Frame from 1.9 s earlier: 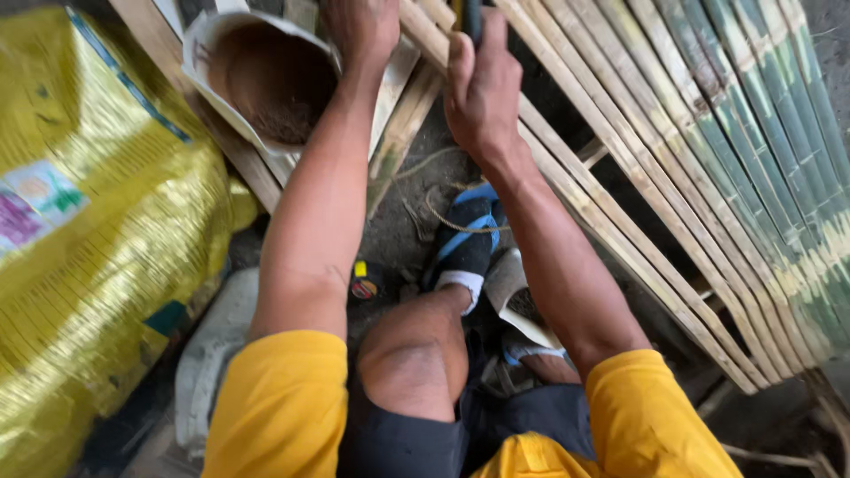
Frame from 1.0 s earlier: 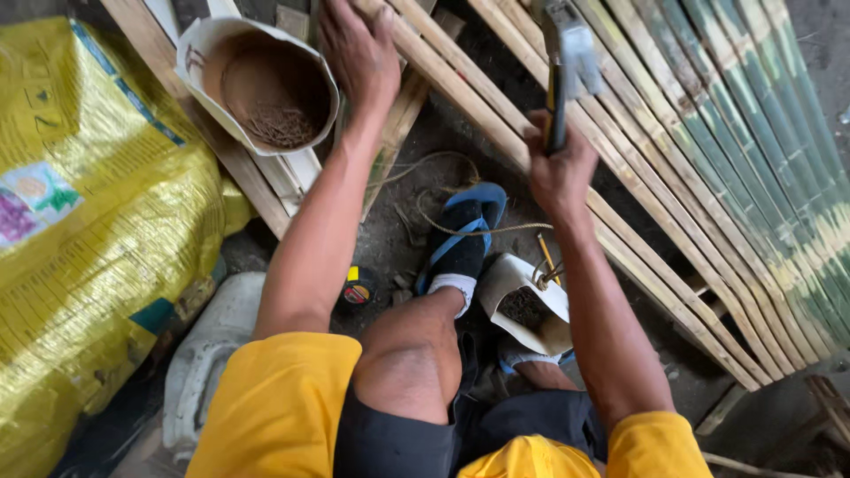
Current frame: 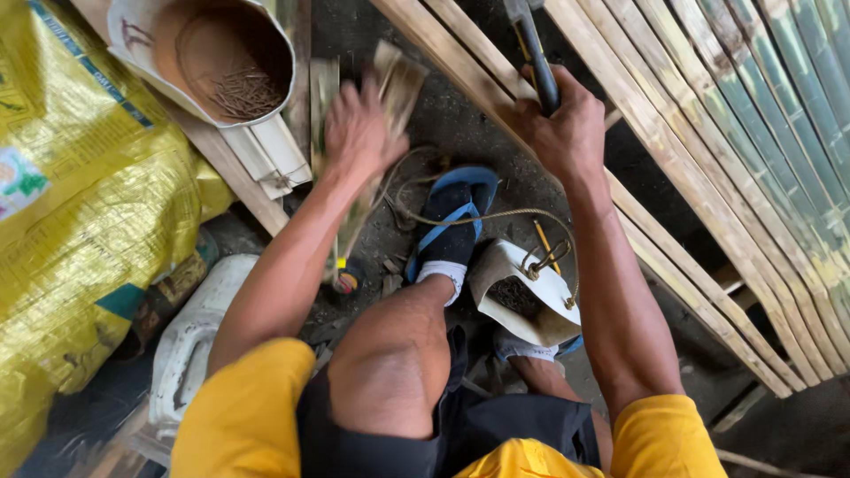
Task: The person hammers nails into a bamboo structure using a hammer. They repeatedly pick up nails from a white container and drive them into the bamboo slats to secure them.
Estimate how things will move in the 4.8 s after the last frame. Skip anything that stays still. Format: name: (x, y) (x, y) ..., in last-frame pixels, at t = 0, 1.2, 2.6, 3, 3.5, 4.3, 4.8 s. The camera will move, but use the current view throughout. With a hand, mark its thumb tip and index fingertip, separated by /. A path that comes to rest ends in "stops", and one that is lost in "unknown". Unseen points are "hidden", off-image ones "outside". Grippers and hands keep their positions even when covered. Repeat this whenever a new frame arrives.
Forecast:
claw hammer with black and yellow handle: (531, 50) (530, 82) (546, 105) (727, 342) (641, 328) (623, 299) (613, 300)
short narrow yellowish bamboo offcut: (369, 113) (474, 184) stops
short wide tan bamboo offcut: (385, 139) (479, 188) stops
left hand: (405, 150)/(365, 77) (385, 127)/(339, 86) (418, 147)/(424, 134) (483, 301)/(490, 300) (468, 269)/(472, 263) (683, 257)/(690, 250) (529, 339)/(524, 334)
right hand: (519, 105)/(531, 75) (524, 145)/(536, 131) (550, 156)/(572, 142) (713, 367)/(742, 359) (612, 335)/(617, 333) (611, 309)/(602, 307) (601, 310)/(591, 305)

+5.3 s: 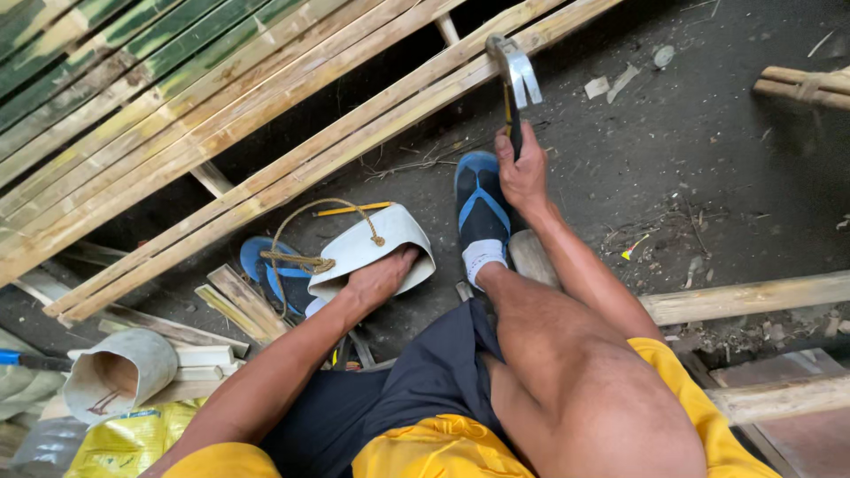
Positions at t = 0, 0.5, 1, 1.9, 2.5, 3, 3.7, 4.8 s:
claw hammer with black and yellow handle: (513, 96) (515, 102) (516, 96) (492, 45) (566, 58) (511, 46) (523, 50) (545, 29)
long pale bamboo slat: (246, 129) (246, 129) (246, 129) (255, 116) (271, 141) (264, 141) (249, 150) (218, 268)
left hand: (401, 263)/(415, 246) (393, 272)/(394, 266) (420, 214)/(434, 205) outside (395, 61)/(380, 60) (395, 57)/(381, 64) (396, 61)/(383, 53) (423, 243)/(423, 228)
right hand: (497, 137)/(502, 138) (500, 137)/(505, 137) (503, 137)/(509, 133) (505, 88)/(513, 88) (550, 118)/(549, 117) (521, 99)/(528, 101) (531, 98)/(540, 96) (547, 91)/(556, 99)

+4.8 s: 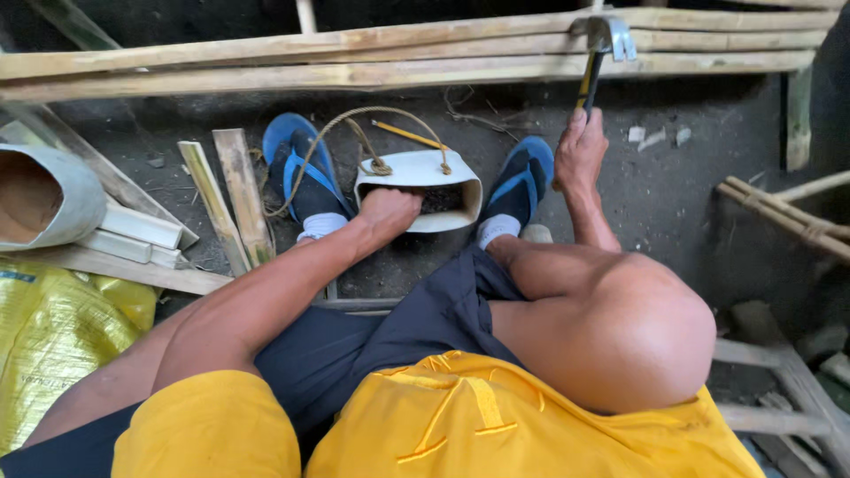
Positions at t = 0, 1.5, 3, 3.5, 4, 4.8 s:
claw hammer with black and yellow handle: (595, 66) (414, 52) (452, 112) (414, 45) (438, 55) (463, 54)
right hand: (579, 109)/(576, 122) (440, 85)/(451, 77) (443, 102)/(459, 97) (440, 77)/(459, 70) (469, 84)/(495, 74) (497, 80)/(528, 66)

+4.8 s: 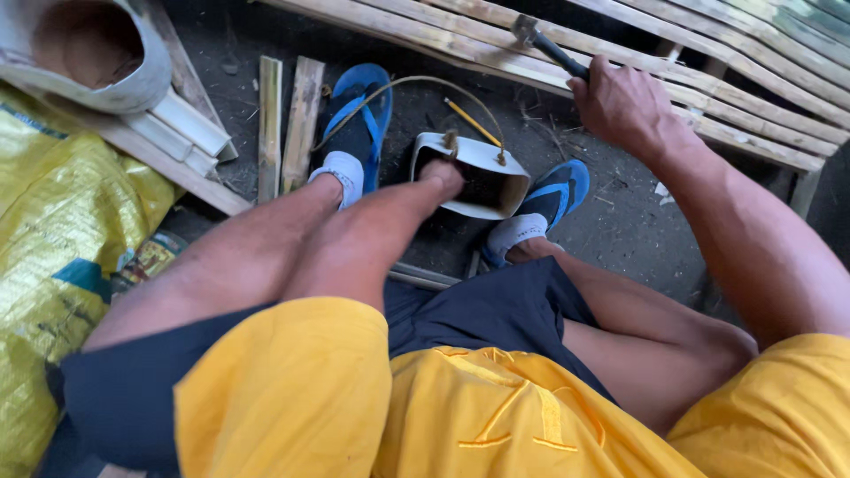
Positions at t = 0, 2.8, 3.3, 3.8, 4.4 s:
claw hammer with black and yellow handle: (551, 49) outside outside (413, 84) (577, 164)
right hand: (575, 81)/(602, 79) outside outside outside (574, 197)/(579, 208)

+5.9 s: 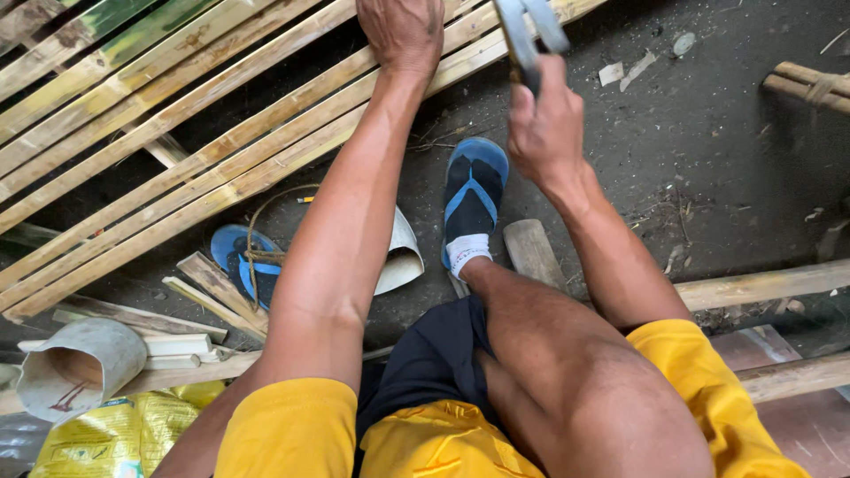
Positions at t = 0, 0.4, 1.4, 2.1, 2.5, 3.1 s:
claw hammer with black and yellow handle: (527, 46) (521, 31) (563, 83) (644, 114) (524, 79) (468, 131)
long pale bamboo slat: hidden (231, 93) (234, 151) (212, 152) (268, 317) (268, 317)
right hand: (518, 74)/(524, 65) (522, 66)/(534, 66) (530, 106)/(538, 106) (560, 126)/(558, 122) (528, 128)/(543, 127) (488, 170)/(508, 158)

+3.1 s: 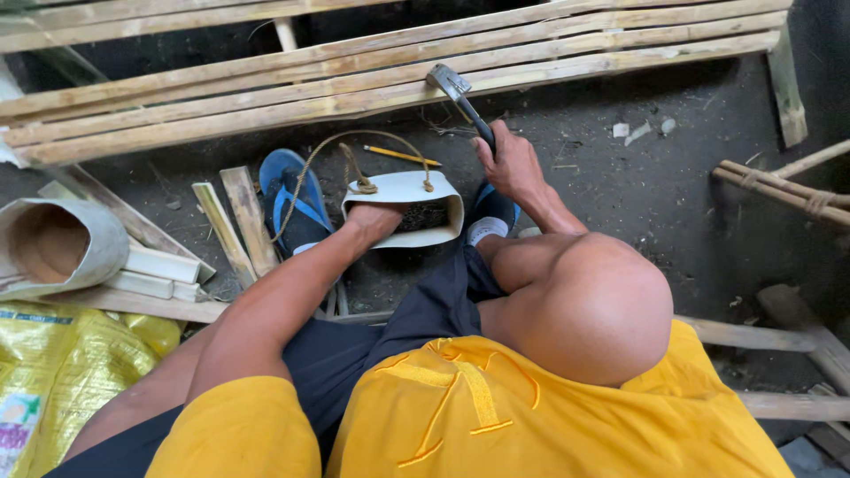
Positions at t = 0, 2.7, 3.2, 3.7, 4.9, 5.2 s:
claw hammer with black and yellow handle: (467, 106) (444, 119) (380, 55) (405, 56) (394, 84) (383, 76)
right hand: (475, 140)/(491, 137) (415, 112)/(422, 95) (400, 84)/(417, 74) (432, 78)/(452, 67) (424, 112)/(435, 107) (417, 103)/(429, 98)

